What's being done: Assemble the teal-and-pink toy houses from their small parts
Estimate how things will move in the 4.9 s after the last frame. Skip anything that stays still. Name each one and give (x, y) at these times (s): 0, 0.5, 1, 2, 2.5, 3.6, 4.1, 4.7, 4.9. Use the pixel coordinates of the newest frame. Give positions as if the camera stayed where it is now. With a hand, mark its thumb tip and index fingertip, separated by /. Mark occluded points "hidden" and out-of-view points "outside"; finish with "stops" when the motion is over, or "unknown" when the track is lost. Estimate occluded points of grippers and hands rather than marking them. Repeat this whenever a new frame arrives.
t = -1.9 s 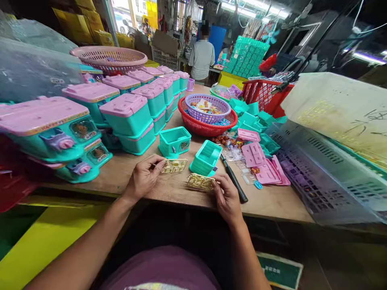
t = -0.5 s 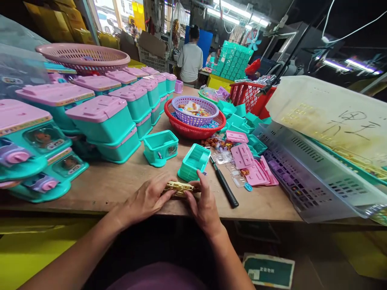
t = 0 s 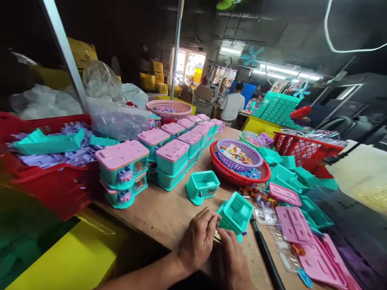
yellow plastic parts frame: (216, 235) (206, 214) (221, 140) (235, 150) (237, 150) (233, 144) (241, 136) (209, 173) (208, 172)
yellow plastic parts frame: (216, 239) (206, 217) (221, 141) (235, 151) (237, 151) (233, 145) (241, 137) (209, 174) (208, 173)
left hand: (216, 219)/(223, 224) (215, 227)/(225, 215) (226, 139)/(225, 138) (239, 145)/(238, 146) (240, 152)/(239, 152) (233, 142)/(233, 141) unknown
right hand: (218, 247)/(213, 229) (213, 229)/(209, 216) (226, 154)/(226, 153) (248, 139)/(243, 140) (246, 144)/(244, 143) (243, 147)/(246, 152) (244, 140)/(247, 136) (215, 178)/(214, 175) (212, 177)/(213, 176)

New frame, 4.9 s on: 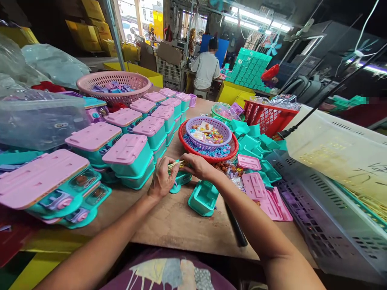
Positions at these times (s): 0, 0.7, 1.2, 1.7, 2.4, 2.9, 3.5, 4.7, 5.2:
yellow plastic parts frame: (175, 164) (177, 166) (179, 173) (185, 172) (185, 172) hidden hidden hidden hidden
yellow plastic parts frame: (175, 166) (177, 168) (179, 175) (185, 173) (185, 173) hidden hidden hidden hidden
teal toy house body: (181, 179) (181, 179) (174, 175) (183, 174) (183, 174) (179, 187) (176, 192) (176, 195) (176, 196)
pink toy house lid: (254, 186) (254, 186) (254, 186) (254, 182) (253, 176) (178, 177) (176, 179) (175, 185) (181, 186)
left hand: (178, 164)/(176, 166) (175, 162)/(176, 164) (176, 164)/(176, 162) (187, 169)/(186, 165) (178, 167)/(182, 162) (165, 172)/(170, 166) (167, 172)/(174, 172) (173, 169)/(173, 172) unknown
right hand: (180, 169)/(182, 166) (181, 169)/(181, 167) (180, 183)/(179, 166) (237, 168)/(239, 161) (253, 176)/(258, 165) (179, 174)/(174, 166) (172, 198)/(173, 167) (171, 170)/(174, 172) (186, 172)/(187, 175)

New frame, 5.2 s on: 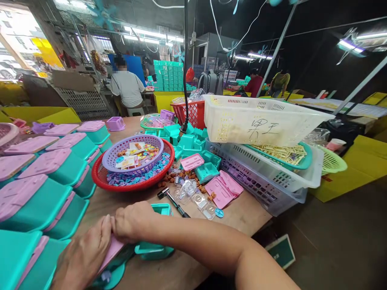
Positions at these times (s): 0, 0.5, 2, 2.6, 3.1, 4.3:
teal toy house body: (115, 264) (129, 243) hidden hidden hidden hidden
pink toy house lid: (111, 249) (125, 234) hidden hidden hidden hidden
white basket with handwriting: (260, 122) (260, 122) (254, 117) (250, 116) (246, 113) (249, 114)
teal basket of yellow parts: (283, 154) (283, 154) (283, 154) (283, 154) (283, 154) (268, 148)
right hand: (111, 226)/(120, 225) (171, 178)/(172, 168) (237, 115)/(241, 108) (236, 117)/(243, 104) (282, 146)/(283, 148) (278, 138)/(268, 134)

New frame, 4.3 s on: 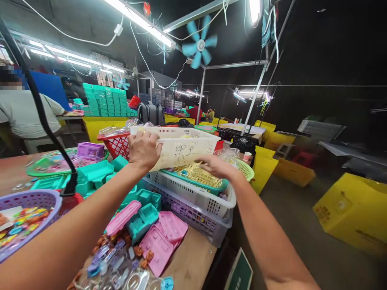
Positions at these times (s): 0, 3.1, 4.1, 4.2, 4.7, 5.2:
white basket with handwriting: (177, 147) (167, 147) (170, 146) (169, 147) (173, 147) (177, 133)
teal basket of yellow parts: (198, 176) (204, 165) (206, 167) (205, 166) (207, 170) (211, 153)
translucent white slotted basket: (197, 196) (197, 196) (197, 196) (197, 196) (204, 195) (200, 172)
left hand: (160, 142)/(158, 139) (194, 162)/(193, 163) (198, 163)/(193, 163) (197, 163)/(193, 162) (202, 176)/(199, 162) (207, 158)/(198, 155)
right hand: (201, 168)/(194, 164) (210, 188)/(207, 186) unknown

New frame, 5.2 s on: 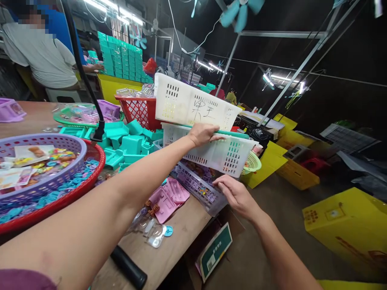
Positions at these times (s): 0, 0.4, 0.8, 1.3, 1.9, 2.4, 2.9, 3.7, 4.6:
teal toy house body: (73, 280) (73, 280) (73, 280) (73, 280) (73, 280) (73, 280) (73, 280) (73, 280) (68, 274)
white basket with handwriting: (197, 106) (197, 103) (198, 97) (196, 99) (196, 97) (192, 114) (197, 125) stops
teal basket of yellow parts: (230, 134) (234, 129) (236, 123) (235, 124) (234, 124) (226, 143) (219, 159) stops
translucent white slotted basket: (215, 151) (214, 147) (219, 141) (218, 143) (216, 142) (212, 160) (217, 183) (202, 184) (202, 184)
handful of purple plastic parts: hidden hidden hidden hidden (215, 169) (170, 234) (127, 239) (103, 252) (105, 276)
left hand: (224, 138)/(215, 134) (226, 134)/(214, 131) (230, 128)/(218, 126) (231, 129)/(215, 128) (232, 128)/(216, 128) (219, 148)/(209, 145) (186, 180)/(188, 161) outside outside/(10, 276)

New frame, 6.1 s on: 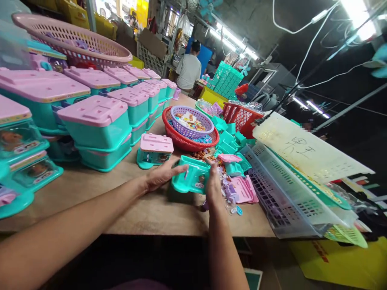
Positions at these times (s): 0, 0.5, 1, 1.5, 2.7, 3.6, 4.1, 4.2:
teal toy house body: (192, 176) (186, 173) (187, 173) (186, 172) (185, 168) (185, 172) stops
small purple plastic chute: (206, 205) (206, 205) (213, 214) (194, 200) (189, 178) (194, 186) stops
left hand: (190, 169)/(191, 161) (191, 166)/(183, 157) (190, 178)/(186, 175) (189, 172)/(181, 177) (189, 169)/(180, 180) (189, 174)/(177, 186) (191, 179)/(182, 190) (191, 178)/(182, 190)

